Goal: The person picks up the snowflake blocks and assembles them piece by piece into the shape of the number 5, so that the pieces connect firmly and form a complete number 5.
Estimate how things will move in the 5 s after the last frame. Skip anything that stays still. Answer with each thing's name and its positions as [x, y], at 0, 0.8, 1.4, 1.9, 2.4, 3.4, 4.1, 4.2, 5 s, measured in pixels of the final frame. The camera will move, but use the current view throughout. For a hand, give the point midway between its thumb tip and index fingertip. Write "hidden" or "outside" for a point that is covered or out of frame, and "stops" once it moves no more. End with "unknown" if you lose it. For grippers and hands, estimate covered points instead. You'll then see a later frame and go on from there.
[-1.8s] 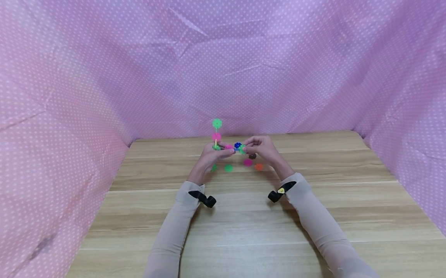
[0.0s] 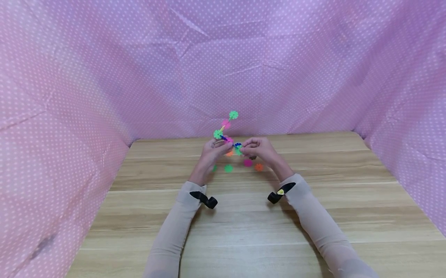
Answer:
multicolored snowflake block assembly: [224, 135] [226, 135] [225, 137] [227, 138] [228, 139] [230, 141] [233, 140] [233, 140] [229, 138]
orange snowflake block: [259, 167] [259, 167] [259, 167] [259, 167] [259, 168] [260, 167] [260, 166] [260, 165] [244, 149]
left hand: [228, 141] [232, 144] [230, 147] [232, 151] [233, 152] [233, 153] [232, 150] [232, 150] [230, 146]
right hand: [240, 148] [238, 151] [252, 155] [260, 167] [258, 168] [259, 169] [261, 166] [261, 165] [244, 149]

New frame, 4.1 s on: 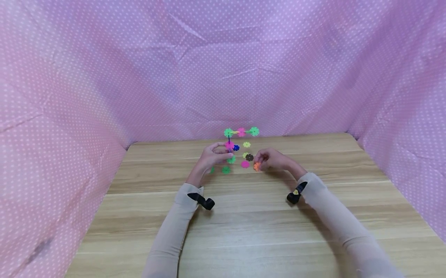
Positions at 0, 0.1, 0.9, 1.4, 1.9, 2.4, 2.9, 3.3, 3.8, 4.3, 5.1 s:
green snowflake block: [232, 159] [232, 159] [230, 155] [230, 154] [230, 153] [232, 153] [232, 153] [232, 154] [232, 154] [232, 154] [227, 150]
orange snowflake block: [256, 166] [256, 165] [241, 150] [238, 150] [237, 151] [238, 152] [238, 152] [238, 153] [238, 153] [236, 153] [231, 151]
right hand: [257, 167] [257, 166] [240, 150] [238, 150] [237, 150] [237, 151] [237, 152] [238, 152] [237, 153] [236, 153] [245, 160]

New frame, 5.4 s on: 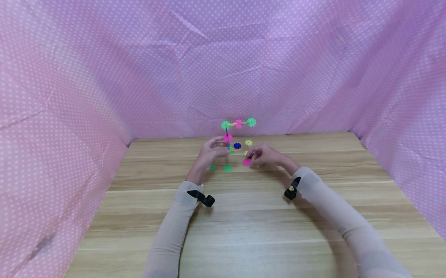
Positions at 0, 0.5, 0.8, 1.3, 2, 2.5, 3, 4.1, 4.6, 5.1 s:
magenta snowflake block: [247, 163] [247, 164] [248, 165] [252, 167] [249, 161] [246, 152] [243, 152] stops
right hand: [248, 162] [246, 164] [247, 166] [251, 168] [248, 161] [245, 152] [243, 152] [241, 150] stops

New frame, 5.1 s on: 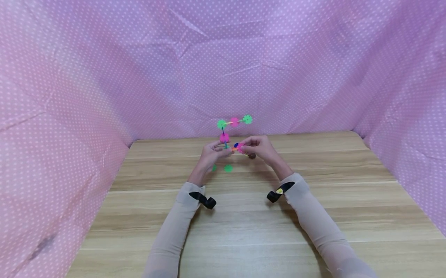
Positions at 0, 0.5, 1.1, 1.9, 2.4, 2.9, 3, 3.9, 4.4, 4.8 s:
right hand: [240, 146] [239, 147] [241, 144] [241, 146] [243, 146] [251, 150] [252, 151] [250, 155] [253, 158] [255, 158]

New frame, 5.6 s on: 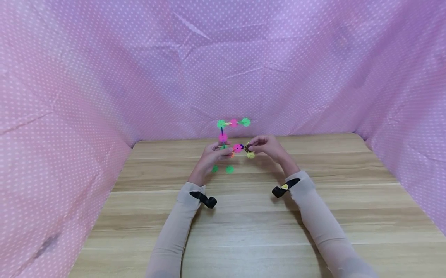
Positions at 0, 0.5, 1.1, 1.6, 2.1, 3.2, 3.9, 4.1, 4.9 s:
multicolored snowflake block assembly: [223, 137] [223, 138] [221, 138] [220, 137] [218, 142] [216, 141] [217, 142] [218, 145] [226, 177]
green snowflake block: [224, 148] [223, 148] hidden hidden hidden hidden [225, 154] [227, 156] [240, 177]
orange snowflake block: hidden hidden hidden hidden hidden hidden hidden [231, 151] [239, 171]
magenta snowflake block: [238, 148] [237, 148] [237, 145] [236, 143] [236, 143] [232, 146] [234, 144] [236, 145] [237, 165]
brown snowflake block: [248, 148] [245, 147] [244, 146] [243, 145] [243, 145] [239, 147] [241, 144] [243, 145] [242, 161]
left hand: [230, 148] [230, 147] [229, 146] [229, 145] [231, 147] [231, 147] [230, 142] [224, 142] [211, 139]
right hand: [248, 148] [246, 146] [246, 146] [245, 145] [243, 147] [238, 148] [240, 147] [242, 147] [241, 163]

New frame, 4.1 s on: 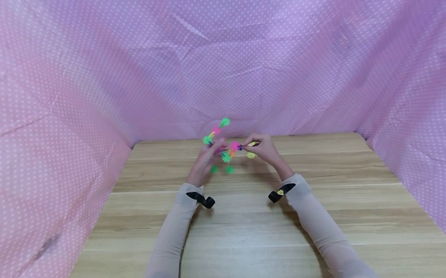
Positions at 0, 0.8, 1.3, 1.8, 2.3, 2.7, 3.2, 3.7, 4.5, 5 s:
multicolored snowflake block assembly: [217, 145] [226, 178] [227, 178] [227, 177] [226, 175] stops
green snowflake block: [226, 157] [239, 178] [240, 177] [241, 176] [239, 173] stops
orange snowflake block: [231, 152] [238, 172] [239, 172] [240, 170] [239, 167] [239, 167] [237, 166] stops
magenta snowflake block: [235, 146] [237, 166] [239, 166] [238, 159] [238, 157] [238, 158] [236, 157] stops
brown snowflake block: [242, 146] [241, 162] [242, 160] [243, 159] [242, 155] [242, 156] [241, 155] stops
yellow snowflake block: [251, 155] [251, 155] [251, 155] [251, 155] [251, 155] [251, 155] [251, 155] [251, 155] [248, 148] [245, 148]
left hand: [223, 142] [210, 140] [240, 159] [242, 159] [240, 158] [241, 159] [240, 157] stops
right hand: [241, 148] [241, 163] [242, 162] [242, 161] [250, 148] [251, 153] [249, 156] [251, 156] [248, 146] [245, 146]

